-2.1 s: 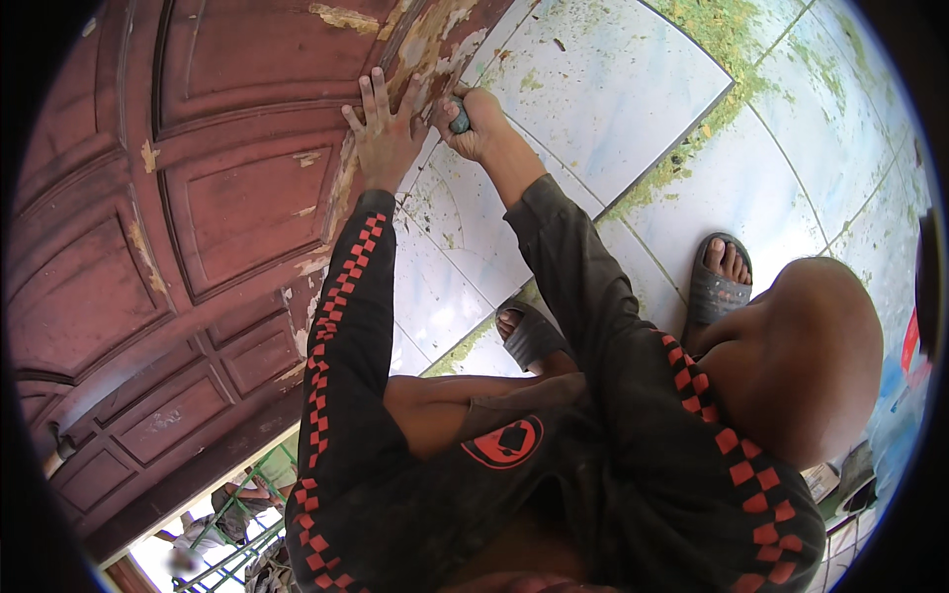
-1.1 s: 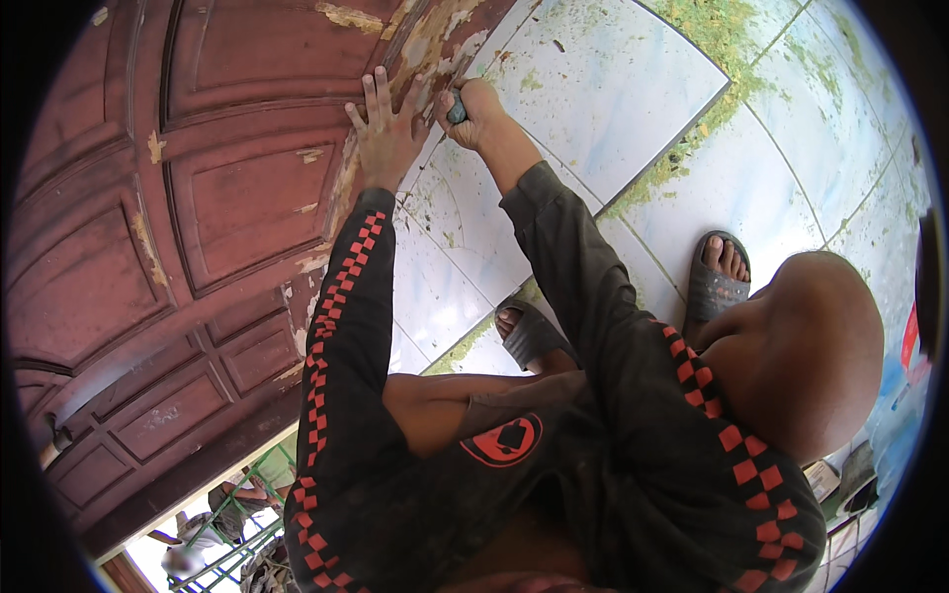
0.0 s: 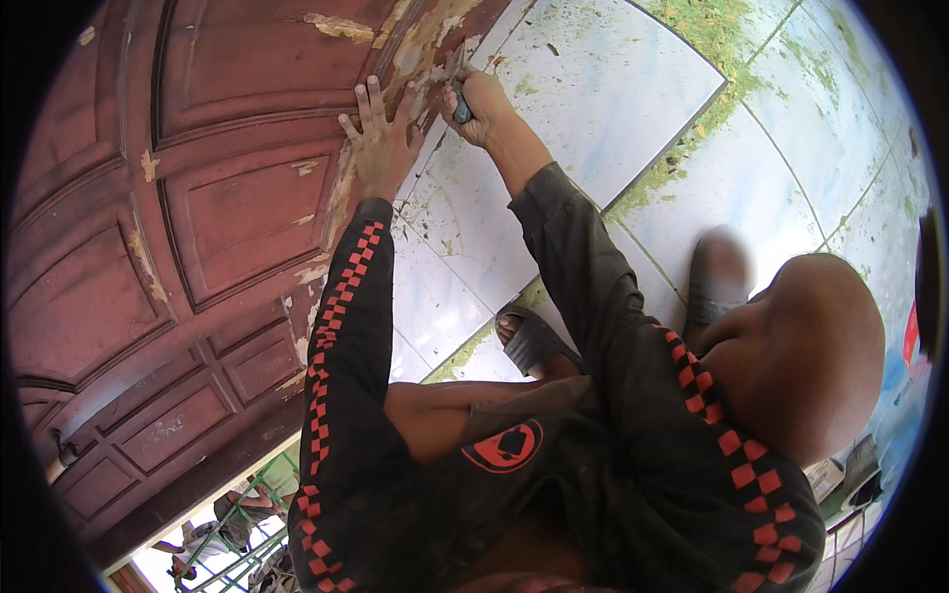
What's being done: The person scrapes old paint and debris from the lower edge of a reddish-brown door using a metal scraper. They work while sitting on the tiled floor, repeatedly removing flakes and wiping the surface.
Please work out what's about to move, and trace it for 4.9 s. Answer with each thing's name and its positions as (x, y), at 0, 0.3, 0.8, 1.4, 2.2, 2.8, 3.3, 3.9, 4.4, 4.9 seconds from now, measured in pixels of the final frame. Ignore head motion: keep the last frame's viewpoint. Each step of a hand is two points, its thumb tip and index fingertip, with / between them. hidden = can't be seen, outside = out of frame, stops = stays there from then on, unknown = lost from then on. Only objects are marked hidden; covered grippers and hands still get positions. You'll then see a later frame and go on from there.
metal scraper with teal handle: (458, 89) (450, 94) (455, 85) (444, 89) (444, 92) (444, 94) (440, 96) (441, 90) stops
right hand: (462, 70)/(446, 72) (451, 72)/(437, 79) (457, 68)/(441, 66) (444, 74)/(432, 66) (451, 70)/(433, 67) (442, 89)/(433, 74) (436, 91)/(426, 74) (437, 87)/(425, 75) (439, 87)/(435, 66) (438, 80)/(431, 63)

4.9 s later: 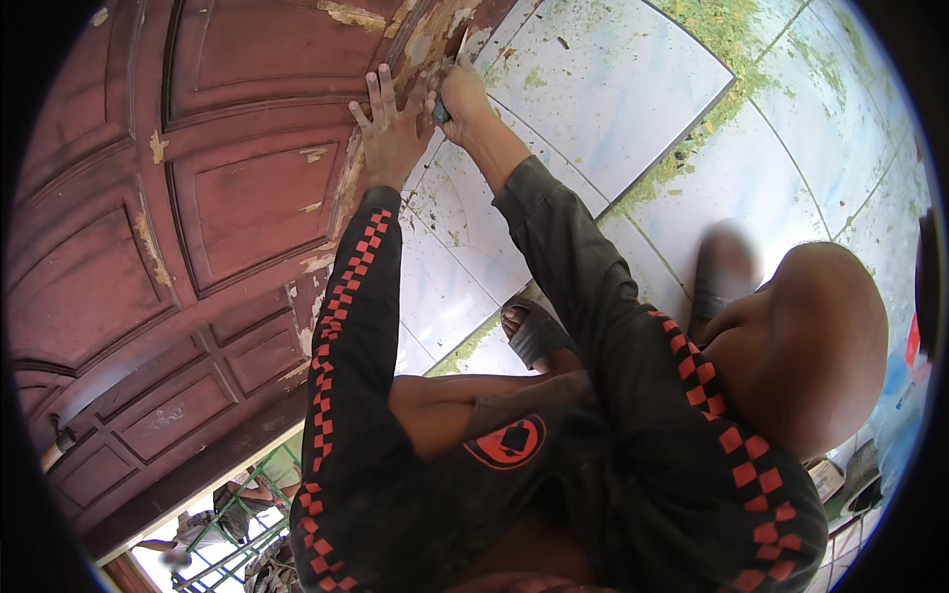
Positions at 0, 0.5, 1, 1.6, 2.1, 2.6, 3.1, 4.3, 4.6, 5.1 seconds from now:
right hand: (446, 72)/(439, 56) (454, 67)/(445, 52) (454, 67)/(446, 50) (451, 68)/(443, 51) (454, 67)/(446, 49) (449, 71)/(449, 47) (456, 65)/(438, 57) (462, 64)/(446, 55) (467, 63)/(449, 54) (458, 67)/(442, 59)

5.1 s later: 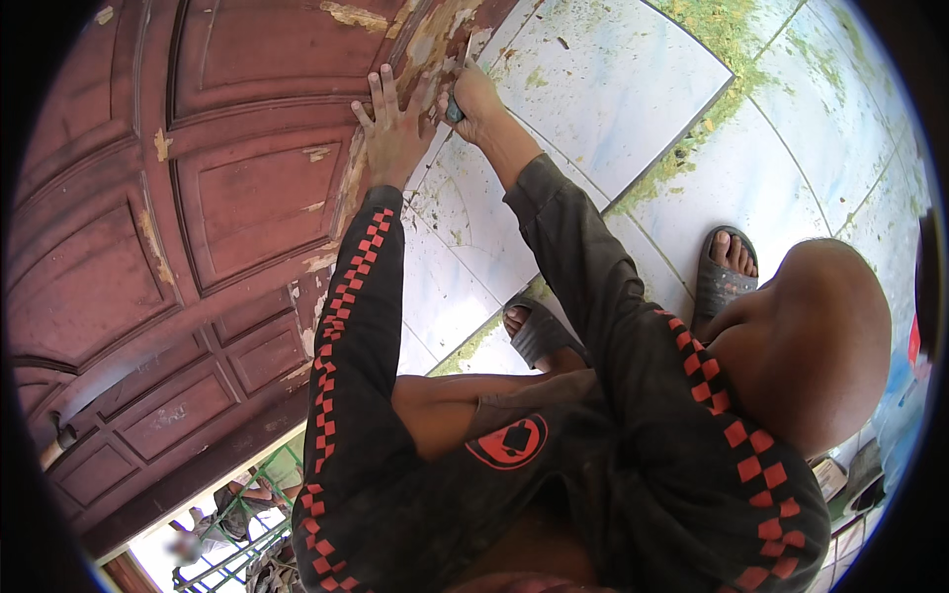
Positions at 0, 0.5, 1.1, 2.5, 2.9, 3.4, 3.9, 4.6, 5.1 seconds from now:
metal scraper with teal handle: (460, 83) (440, 120) (439, 120) (421, 151) (429, 141) (394, 173) (399, 186) (392, 203) (382, 203)
left hand: (428, 113)/(428, 72) (416, 119)/(423, 72) (423, 121)/(428, 71) (403, 152)/(405, 116) (405, 150)/(406, 114) (389, 176)/(382, 137) (389, 176)/(382, 134) (384, 195)/(379, 153) (389, 192)/(382, 152)
right hand: (460, 67)/(445, 59) (432, 118)/(442, 96) (430, 130)/(443, 111) (416, 133)/(421, 112) (428, 122)/(437, 109) (386, 162)/(398, 136) (392, 180)/(397, 163) (391, 182)/(382, 187) (382, 180)/(371, 188)

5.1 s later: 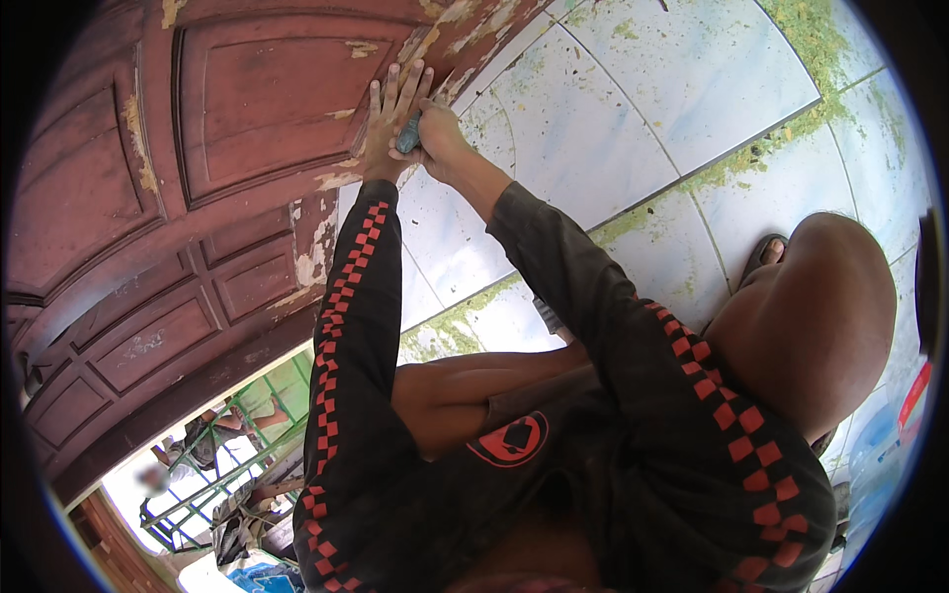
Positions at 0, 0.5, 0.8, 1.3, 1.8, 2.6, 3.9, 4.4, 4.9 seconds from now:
metal scraper with teal handle: (420, 125) (423, 122) (427, 109) (422, 120) (424, 120) (431, 108) (413, 129) stops
right hand: (425, 99)/(410, 106) (429, 97)/(414, 102) (430, 89)/(417, 87) (428, 97)/(410, 104) (414, 96)/(407, 102) (430, 93)/(414, 99) (413, 109)/(399, 112) stops

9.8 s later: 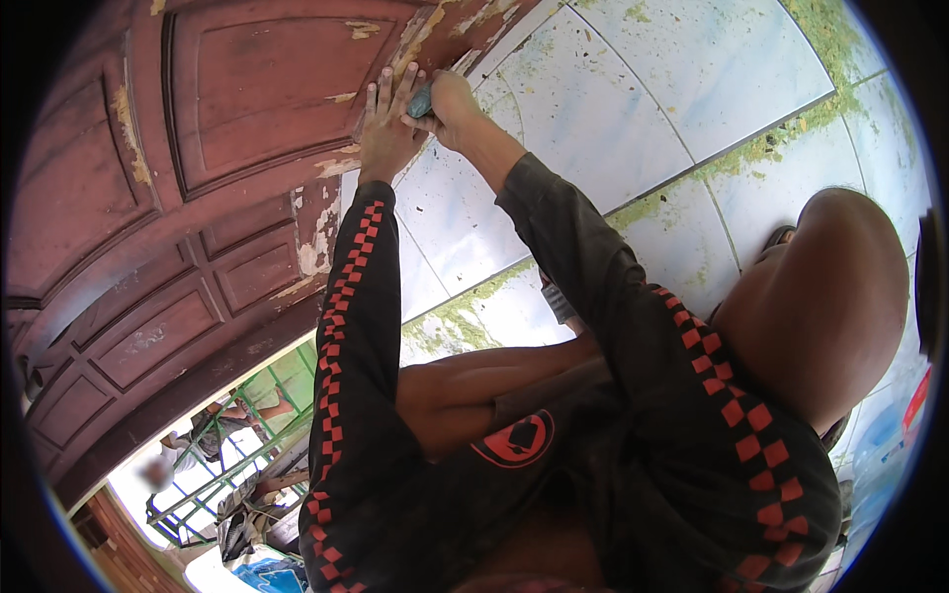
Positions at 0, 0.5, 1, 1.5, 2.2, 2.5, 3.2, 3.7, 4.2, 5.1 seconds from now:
metal scraper with teal handle: (434, 89) (443, 86) (450, 77) (445, 83) (453, 74) (452, 79) (459, 73) (450, 78) (458, 71) (449, 71)
right hand: (430, 67)/(418, 74) (443, 63)/(436, 67) (434, 71)/(425, 75) (444, 64)/(431, 69) (439, 62)/(430, 69) (454, 62)/(440, 70) (458, 59)/(446, 63) (450, 59)/(438, 65) (452, 56)/(447, 58) (445, 53)/(435, 58)

